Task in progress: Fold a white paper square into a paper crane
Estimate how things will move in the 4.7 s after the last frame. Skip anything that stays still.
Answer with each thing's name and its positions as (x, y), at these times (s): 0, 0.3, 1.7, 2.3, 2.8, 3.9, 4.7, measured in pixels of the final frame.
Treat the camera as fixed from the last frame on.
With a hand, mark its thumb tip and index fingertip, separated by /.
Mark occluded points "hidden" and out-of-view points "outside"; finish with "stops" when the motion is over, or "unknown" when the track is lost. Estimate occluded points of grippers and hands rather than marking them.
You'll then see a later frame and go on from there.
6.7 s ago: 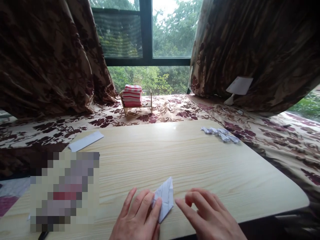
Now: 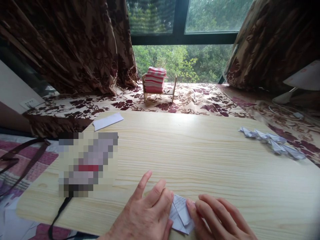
white folded paper square: (180, 213) (185, 215) (192, 190) (178, 159) (175, 160) (171, 157) (173, 157)
left hand: (176, 214)/(175, 198) (179, 223)/(175, 200) (190, 187)/(178, 192) (173, 150)/(170, 160) (172, 149)/(168, 161) (172, 145)/(172, 157) (174, 145)/(175, 154)

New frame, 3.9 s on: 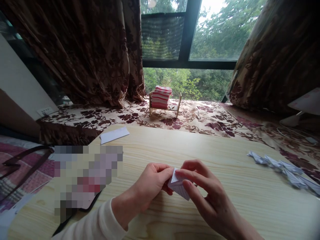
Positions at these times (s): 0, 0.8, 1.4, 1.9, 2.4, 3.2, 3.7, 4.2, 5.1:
white folded paper square: (178, 185) (181, 184) (183, 180) (185, 176) (185, 180) (188, 177) stops
left hand: (180, 170)/(179, 183) (182, 171)/(183, 180) (181, 168)/(178, 176) (175, 177)/(179, 180) (175, 183)/(181, 186) (176, 182)/(179, 180) (177, 178)/(178, 183) stops
right hand: (186, 182)/(173, 176) (188, 180)/(173, 172) (189, 178)/(177, 170) (190, 173)/(183, 164) (186, 173)/(181, 174) (191, 168)/(190, 172) (190, 166)/(189, 171) (188, 169)/(188, 173) (190, 169)/(189, 176)

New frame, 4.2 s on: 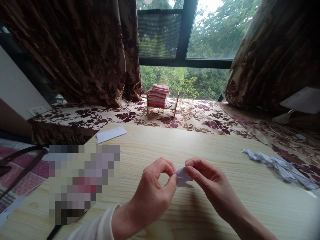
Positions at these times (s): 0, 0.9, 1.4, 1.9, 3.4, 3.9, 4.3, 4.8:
white folded paper square: (183, 176) (185, 175) (184, 175) (185, 183) (180, 171) (177, 185) (176, 184) (180, 187)
left hand: (174, 175)/(174, 182) (175, 177)/(176, 181) (177, 177)/(187, 176) (182, 176)/(188, 186) (179, 163)/(180, 172) (181, 169)/(180, 180) (178, 167)/(176, 178) (180, 170)/(177, 178)
right hand: (186, 167)/(186, 171) (188, 166)/(187, 173) (187, 166)/(187, 173) (184, 170)/(183, 177) (187, 166)/(185, 178) (181, 176)/(188, 192) (182, 176)/(188, 191) (181, 174)/(184, 187)

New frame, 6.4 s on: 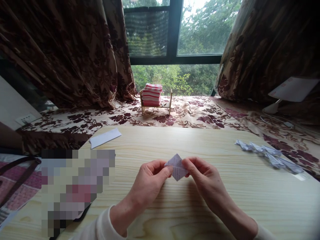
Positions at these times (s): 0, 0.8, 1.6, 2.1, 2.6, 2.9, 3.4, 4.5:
white folded paper square: (177, 167) (182, 184) (177, 170) (178, 181) (180, 186) (179, 189) (177, 176) (169, 176)
left hand: (175, 167)/(176, 174) (176, 174)/(177, 188) (178, 168)/(177, 183) (173, 170)/(172, 180) (176, 178)/(174, 193) (181, 183)/(177, 202) (178, 174)/(174, 189) (175, 170)/(174, 178)
right hand: (183, 159)/(182, 169) (177, 170)/(177, 180) (183, 162)/(182, 171) (175, 170)/(177, 179) (178, 171)/(179, 183) (174, 175)/(178, 186) (182, 163)/(180, 176) (178, 171)/(181, 182)

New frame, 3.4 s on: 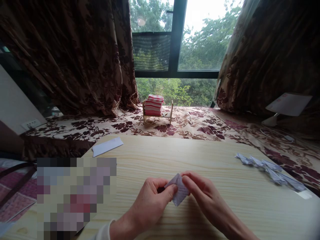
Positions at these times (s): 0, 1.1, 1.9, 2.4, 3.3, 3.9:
white folded paper square: (178, 189) (171, 189) (177, 182) (178, 191) (177, 197) (175, 196)
left hand: (179, 187)/(175, 203) (176, 183)/(175, 191) (175, 178)/(178, 189) (179, 184)/(174, 205) (170, 185)/(168, 199) (168, 181)/(166, 196)
right hand: (183, 176)/(181, 189) (179, 183)/(182, 196) (177, 182)/(178, 192) (180, 180)/(182, 195) (178, 187)/(182, 201) (183, 179)/(186, 197)

